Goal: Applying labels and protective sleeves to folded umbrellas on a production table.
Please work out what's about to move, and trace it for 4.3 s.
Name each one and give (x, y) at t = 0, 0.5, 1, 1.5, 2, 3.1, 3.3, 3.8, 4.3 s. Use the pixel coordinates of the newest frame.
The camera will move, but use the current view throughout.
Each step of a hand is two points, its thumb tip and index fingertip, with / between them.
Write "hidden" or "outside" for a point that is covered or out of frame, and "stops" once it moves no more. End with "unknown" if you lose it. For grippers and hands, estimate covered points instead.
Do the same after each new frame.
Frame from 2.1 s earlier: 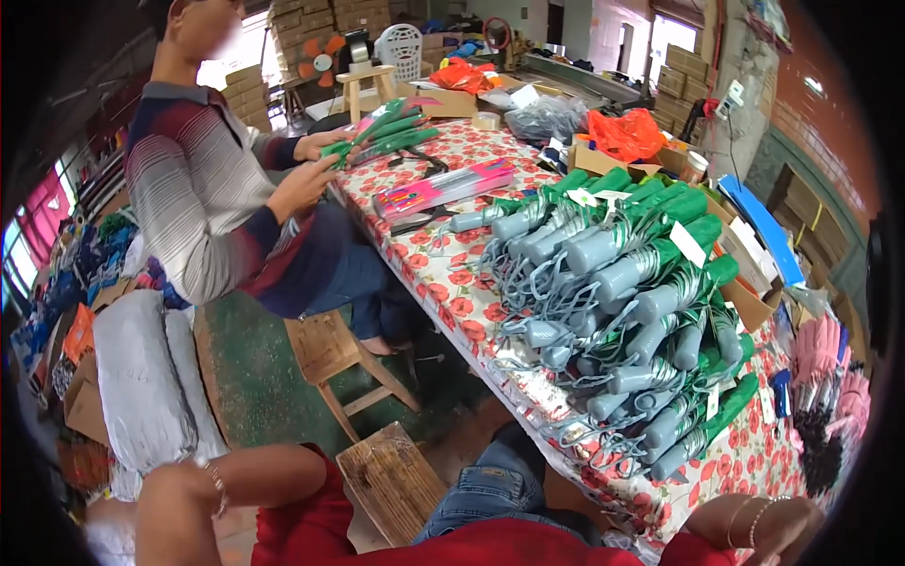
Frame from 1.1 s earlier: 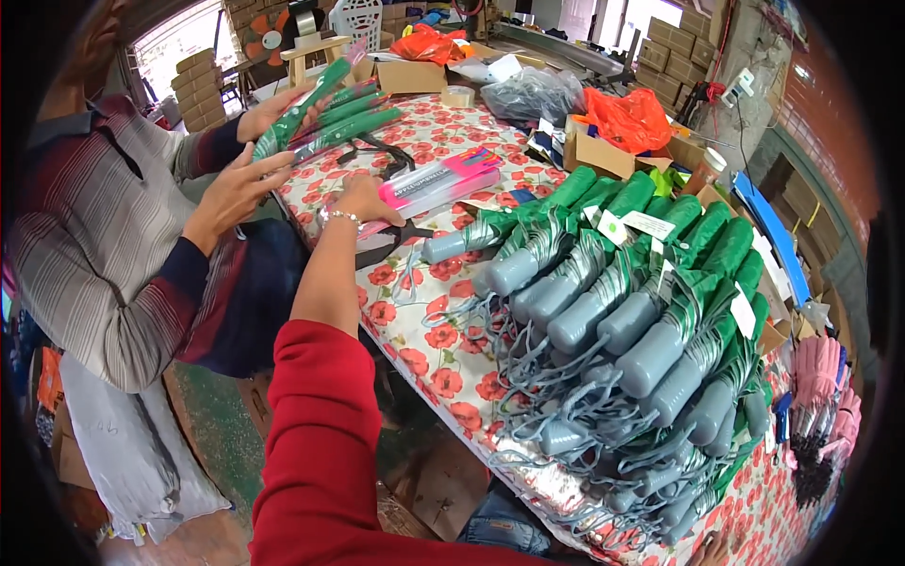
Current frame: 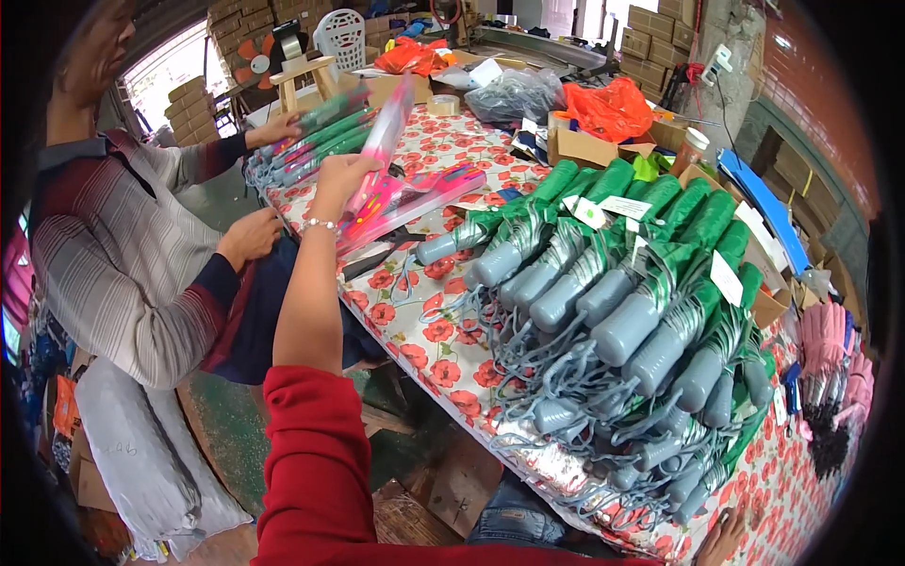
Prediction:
stack of pink printed plastic sleeves: (379, 149) (711, 305) hidden (747, 480) (767, 482) (767, 482) (767, 482) (767, 482) hidden
small white label card: hidden (791, 423) (791, 423) (791, 423) (779, 398) (778, 343) (773, 356) stops
right hand: (718, 523)/(728, 511) (727, 490)/(747, 409) unknown

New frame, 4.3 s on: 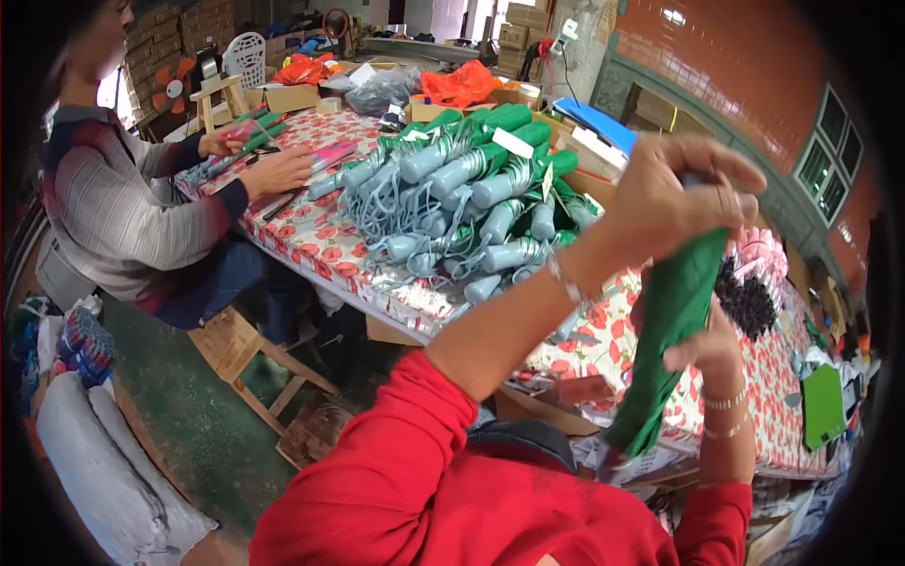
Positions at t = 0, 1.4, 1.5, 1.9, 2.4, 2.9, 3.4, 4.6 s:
stack of pink printed plastic sleeves: hidden (672, 352) (670, 355) (673, 353) (660, 367) (656, 346) (664, 331) (664, 331)
green folded umbrella with gray handle: (674, 318) (710, 457) (684, 471) (692, 444) (701, 387) (723, 374) (680, 426) (651, 444)
left hand: (738, 206)/(745, 166) (656, 394)/(667, 377) (641, 403)/(652, 388) (677, 372)/(660, 360) (667, 358)/(657, 341) (666, 349)/(659, 330) (725, 398)/(738, 392) (644, 380)/(637, 376)
right hand: (670, 345)/(654, 278) (694, 458)/(698, 457) (667, 472)/(673, 468) (683, 433)/(685, 423) (705, 347)/(697, 356) (720, 338)/(716, 349) (669, 436)/(665, 424) (627, 437)/(645, 406)

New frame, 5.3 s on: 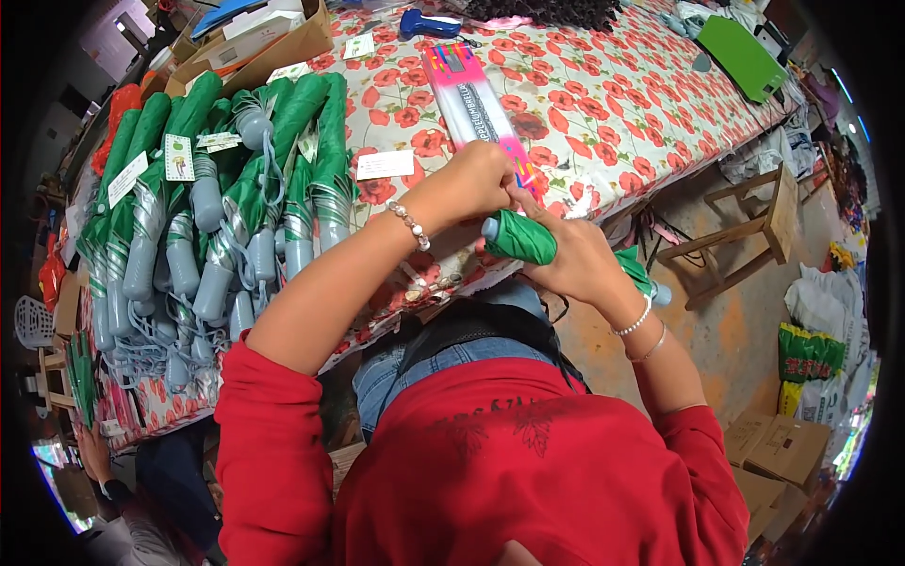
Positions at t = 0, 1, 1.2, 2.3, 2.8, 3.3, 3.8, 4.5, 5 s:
green folded umbrella with gray handle: (568, 258) (600, 244) (598, 241) (602, 258) (574, 225) (569, 164) (575, 208) (377, 138) (372, 183)
single pink printed plastic sleeve: (474, 120) (472, 118) (475, 119) (481, 122) (463, 108) (465, 101) (458, 92) (227, 56) (247, 87)
left hand: (508, 196)/(504, 196) (506, 187)/(508, 179) (507, 177)/(511, 167) (512, 185)/(510, 190) (517, 162)/(487, 155) (526, 125)/(522, 128) (516, 84)/(524, 78) (279, 49)/(302, 25) (270, 101)/(287, 54)
right hand: (535, 265)/(522, 203) (553, 238)/(559, 215) (551, 240)/(562, 214) (554, 249)/(567, 220) (541, 230)/(549, 195) (557, 178)/(555, 157) (524, 166)/(532, 102) (620, 225)/(598, 129) (586, 196)/(563, 177)

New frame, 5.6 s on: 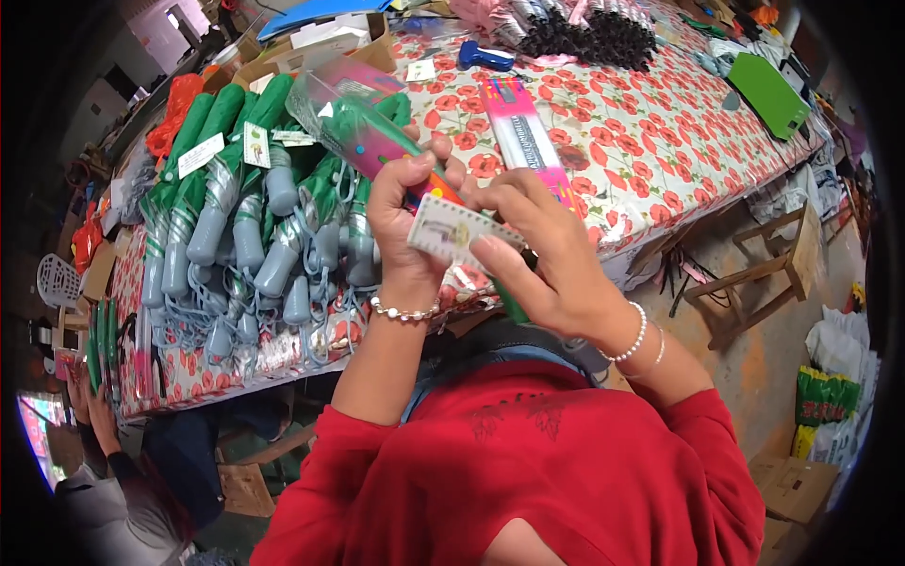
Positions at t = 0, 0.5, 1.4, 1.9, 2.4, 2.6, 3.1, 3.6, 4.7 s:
green folded umbrella with gray handle: (452, 219) (425, 224) (443, 222) (453, 236) (435, 208) (424, 174) (404, 188) (392, 158) (368, 196)
single pink printed plastic sleeve: (371, 134) (346, 160) (368, 136) (397, 148) (354, 124) (331, 93) (304, 133) (299, 90) (257, 126)
white tag with green apple logo: (464, 235) (455, 197) (462, 243) (474, 240) (449, 201) (431, 161) (399, 200) (421, 186) (430, 243)
left hand: (416, 166)/(423, 129) (389, 167)/(386, 141) (367, 150)/(398, 126) (408, 148)/(444, 149) (425, 150)/(439, 136) (404, 121)/(413, 101) (324, 119)/(337, 101) (337, 127)/(347, 68) (279, 172)/(297, 94)
right hand: (499, 246)/(477, 195) (489, 236)/(477, 190) (485, 285)/(472, 233) (497, 272)/(492, 221) (527, 302)/(537, 222) (543, 321)/(548, 245) (538, 304)/(566, 221) (540, 322)/(523, 208) (470, 278)/(463, 214)

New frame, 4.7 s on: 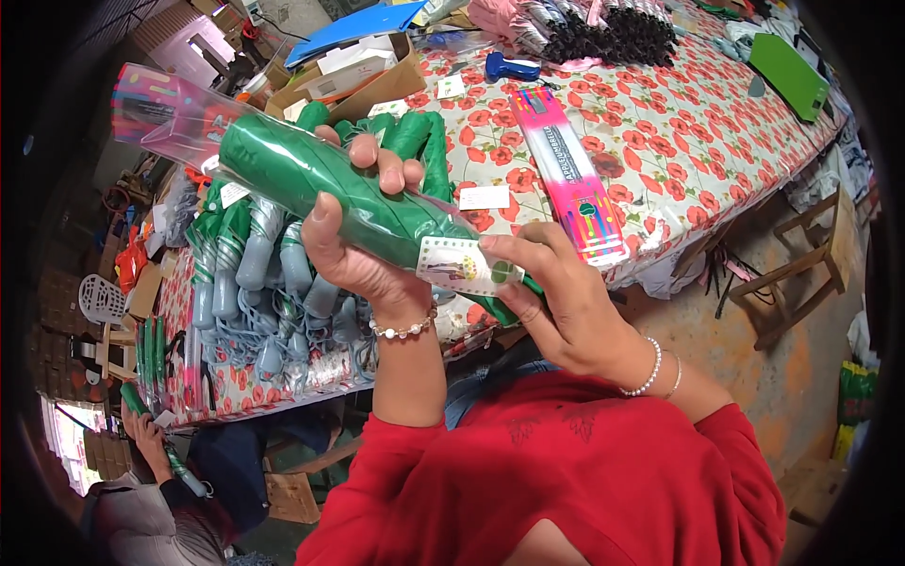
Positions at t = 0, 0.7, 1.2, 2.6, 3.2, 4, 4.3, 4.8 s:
green folded umbrella with gray handle: (403, 226) (446, 270) (461, 283) (452, 232) (459, 196) (353, 219) (241, 303) (222, 441)
single pink printed plastic sleeve: (290, 167) (354, 185) (377, 195) (372, 184) (412, 159) (327, 212) (223, 303) (204, 430)
white tag with green apple logo: (467, 266) (504, 299) (515, 318) (456, 237) (467, 184) (337, 216) (246, 314) (218, 437)
left hand: (316, 210)/(324, 132) (360, 210)/(399, 155) (400, 186)/(415, 174) (381, 167)/(402, 143) (507, 217)/(509, 178) (380, 212)/(409, 193) (331, 320)/(264, 310) (250, 449)/(217, 441)
right hand: (507, 298)/(496, 236) (526, 316)/(508, 284) (524, 346)/(517, 305) (575, 332)/(586, 270) (578, 302)/(569, 225) (498, 292)/(487, 236) (404, 335)/(379, 294) (519, 169)/(501, 169)

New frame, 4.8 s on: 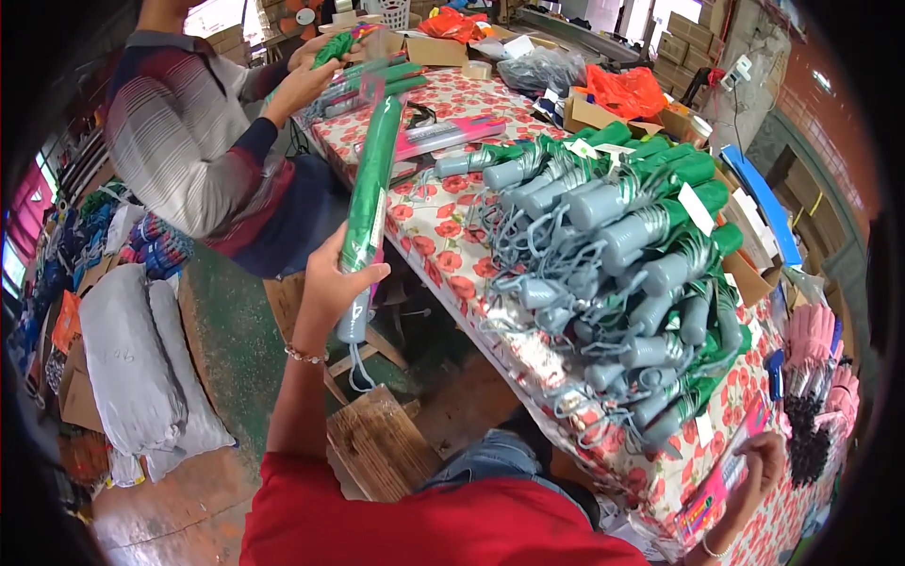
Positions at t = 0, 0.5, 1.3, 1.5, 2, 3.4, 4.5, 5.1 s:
green folded umbrella with gray handle: (366, 219) (409, 100) (417, 100) stops
single pink printed plastic sleeve: (372, 191) (418, 92) stops
green folded umbrella with gray handle: (724, 318) (724, 318) (724, 318) (724, 318) (727, 310) outside outside (649, 563)
left hand: (386, 272)/(369, 217) (390, 129)/(392, 99) (543, 411)/(580, 407) (637, 495)/(655, 493) (676, 411)/(695, 405) unknown
right hand: (750, 461)/(751, 451) (758, 470)/(758, 463) (763, 392)/(773, 372) (750, 341)/(761, 337) (736, 301)/(748, 296) outside/(708, 561) outside/(664, 564) (636, 548)/(679, 519)

